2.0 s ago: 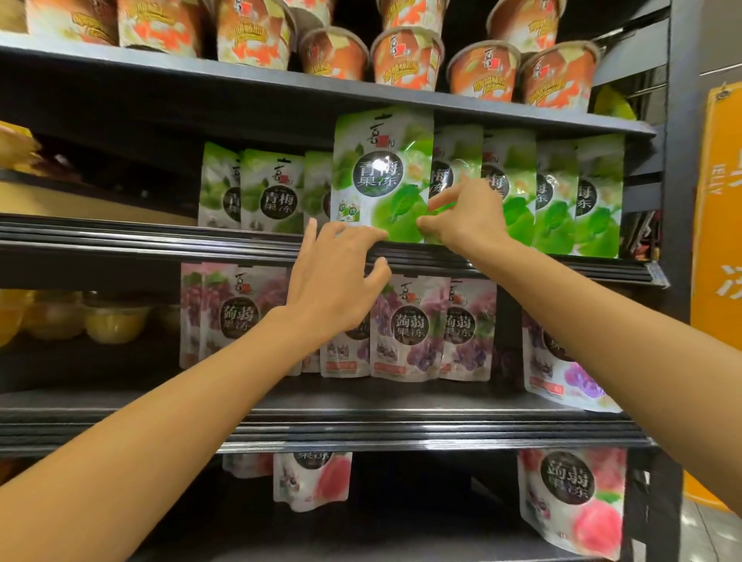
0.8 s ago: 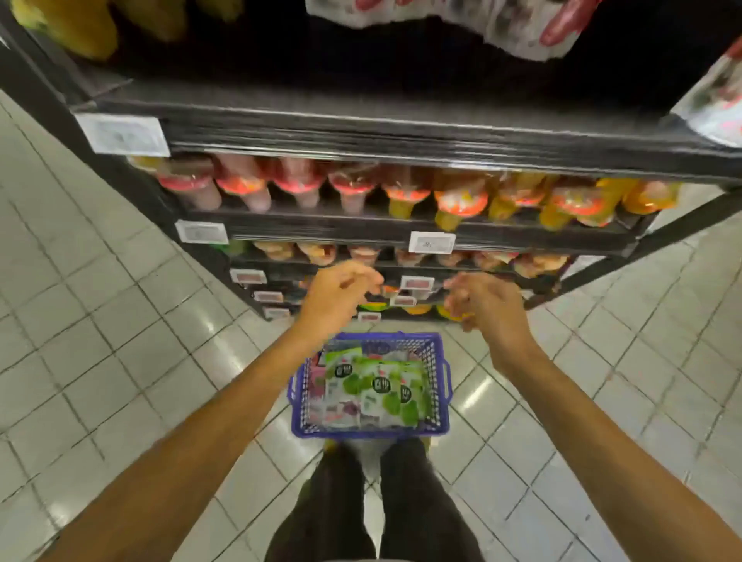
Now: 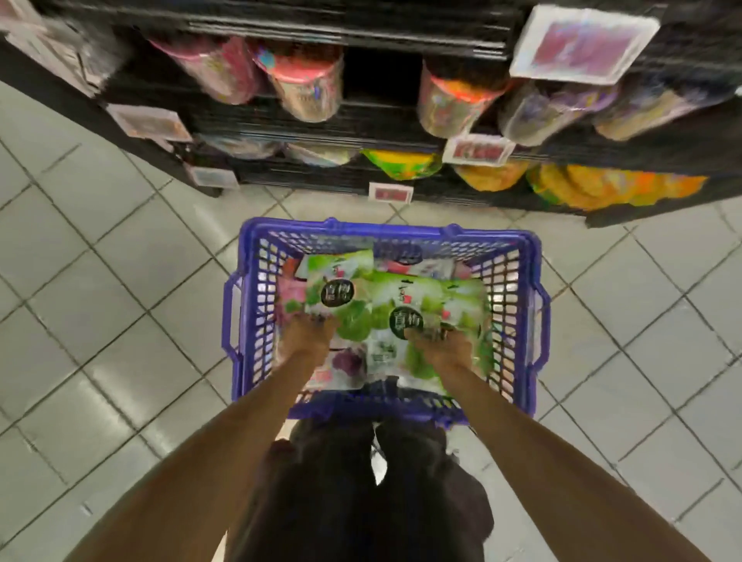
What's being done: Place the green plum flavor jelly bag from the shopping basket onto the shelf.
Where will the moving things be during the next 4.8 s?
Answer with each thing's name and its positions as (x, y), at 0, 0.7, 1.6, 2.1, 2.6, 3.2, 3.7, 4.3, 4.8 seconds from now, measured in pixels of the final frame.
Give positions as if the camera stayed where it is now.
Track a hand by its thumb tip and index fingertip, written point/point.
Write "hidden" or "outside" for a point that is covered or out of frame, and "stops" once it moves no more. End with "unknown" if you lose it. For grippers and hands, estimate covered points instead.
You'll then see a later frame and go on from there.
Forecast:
green plum jelly bag: (403, 328) (505, 295) hidden hidden hidden hidden hidden hidden hidden
left hand: (333, 318)/(324, 327) (344, 352)/(338, 309) unknown
right hand: (402, 329)/(434, 336) (463, 333)/(474, 326) unknown

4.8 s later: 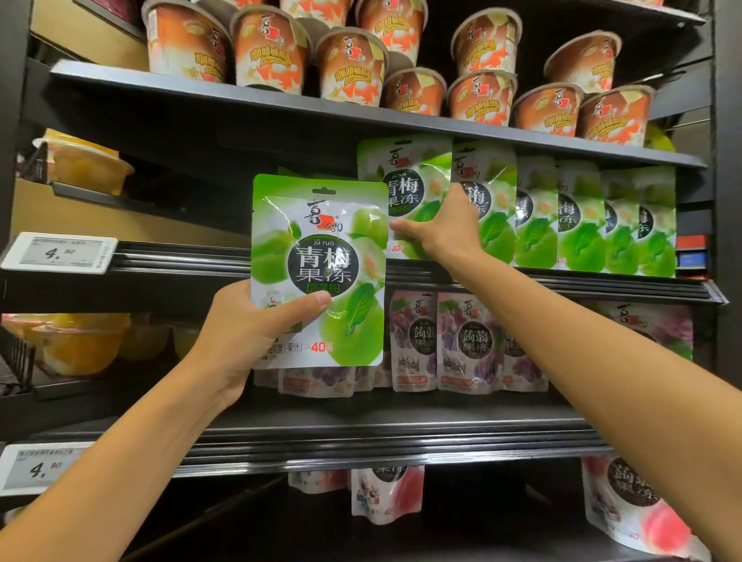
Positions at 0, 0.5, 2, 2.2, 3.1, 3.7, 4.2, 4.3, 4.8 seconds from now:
green plum jelly bag: (405, 195) (412, 203) (428, 184) stops
green plum jelly bag: (319, 271) (318, 284) (352, 259) (360, 245) (363, 195) (369, 201) hidden hidden hidden
left hand: (325, 303)/(316, 285) (321, 312)/(314, 294) (359, 280)/(347, 265) (359, 240)/(355, 250) (367, 268)/(367, 231) (366, 277)/(365, 241) (391, 538)/(400, 517) outside outside
right hand: (387, 220)/(433, 202) (420, 241)/(455, 225) (406, 232)/(404, 256) (391, 261)/(402, 240) (389, 208)/(404, 201) (410, 232)/(420, 227) (471, 506)/(466, 491) outside outside

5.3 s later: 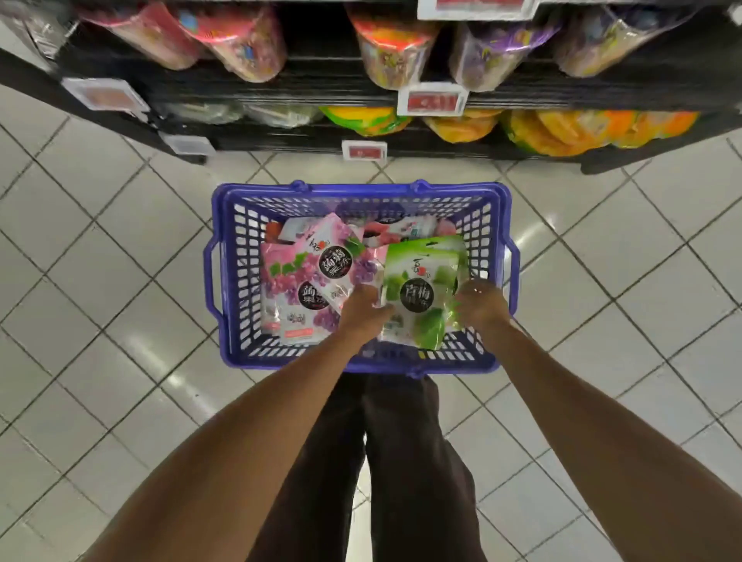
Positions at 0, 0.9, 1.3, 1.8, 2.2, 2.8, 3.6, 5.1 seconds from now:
green plum jelly bag: (448, 257) (436, 293) (445, 290) hidden hidden hidden hidden hidden
green plum jelly bag: (416, 295) (385, 298) (291, 251) hidden hidden hidden hidden hidden
left hand: (391, 310)/(387, 308) (378, 314)/(360, 319) (271, 302)/(263, 273) unknown
right hand: (464, 295)/(456, 294) (418, 295)/(423, 296) (473, 285)/(458, 274) unknown

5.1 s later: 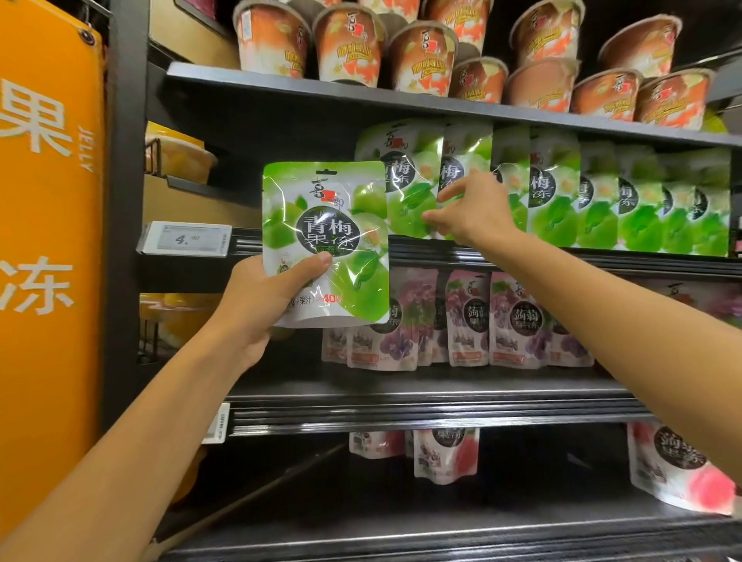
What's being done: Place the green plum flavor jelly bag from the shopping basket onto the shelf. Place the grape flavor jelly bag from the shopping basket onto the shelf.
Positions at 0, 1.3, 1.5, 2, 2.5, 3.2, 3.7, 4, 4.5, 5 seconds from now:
green plum jelly bag: (406, 180) (415, 153) stops
green plum jelly bag: (326, 243) (336, 163) (344, 169) (355, 176) (347, 171) hidden hidden hidden hidden hidden
left hand: (329, 263)/(321, 253) (353, 234)/(331, 186) (356, 241)/(336, 199) (363, 250)/(363, 220) (359, 249)/(356, 220) (413, 544)/(436, 561) outside outside outside outside
right hand: (423, 215)/(438, 204) (351, 159)/(362, 154) (355, 179)/(373, 182) (380, 206)/(386, 207) (382, 208)/(386, 211) (462, 501)/(450, 493) outside outside outside outside

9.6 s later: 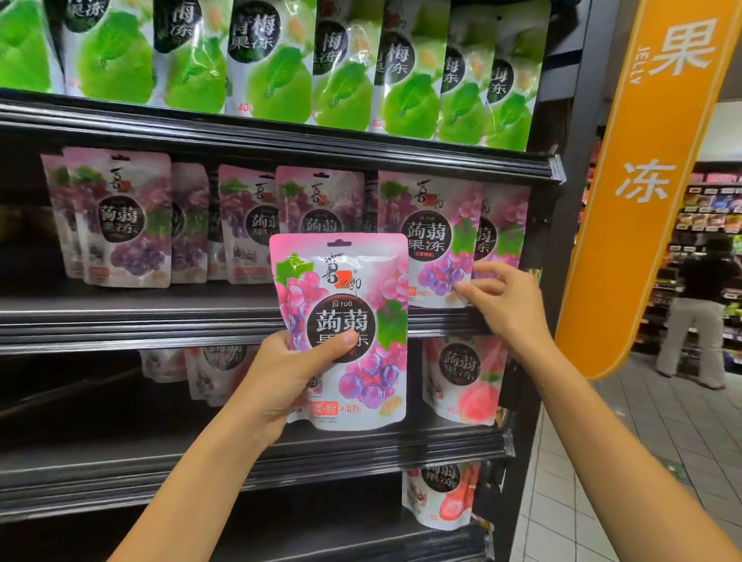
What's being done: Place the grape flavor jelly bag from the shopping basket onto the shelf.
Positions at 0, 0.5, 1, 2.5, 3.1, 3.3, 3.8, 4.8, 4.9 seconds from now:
pink grape jelly bag: (427, 240) (445, 226) (445, 226) (445, 226) (445, 226) hidden hidden hidden hidden
pink grape jelly bag: (341, 330) (370, 290) (372, 237) (389, 240) (381, 296) hidden hidden hidden hidden
left hand: (355, 344)/(351, 337) (336, 260)/(348, 303) (373, 307)/(370, 267) (396, 317)/(394, 283) (308, 495)/(319, 502) outside outside outside outside
right hand: (456, 282)/(467, 268) (385, 315)/(392, 307) (382, 269)/(390, 257) (477, 278)/(479, 279) (377, 451)/(362, 461) outside outside outside outside

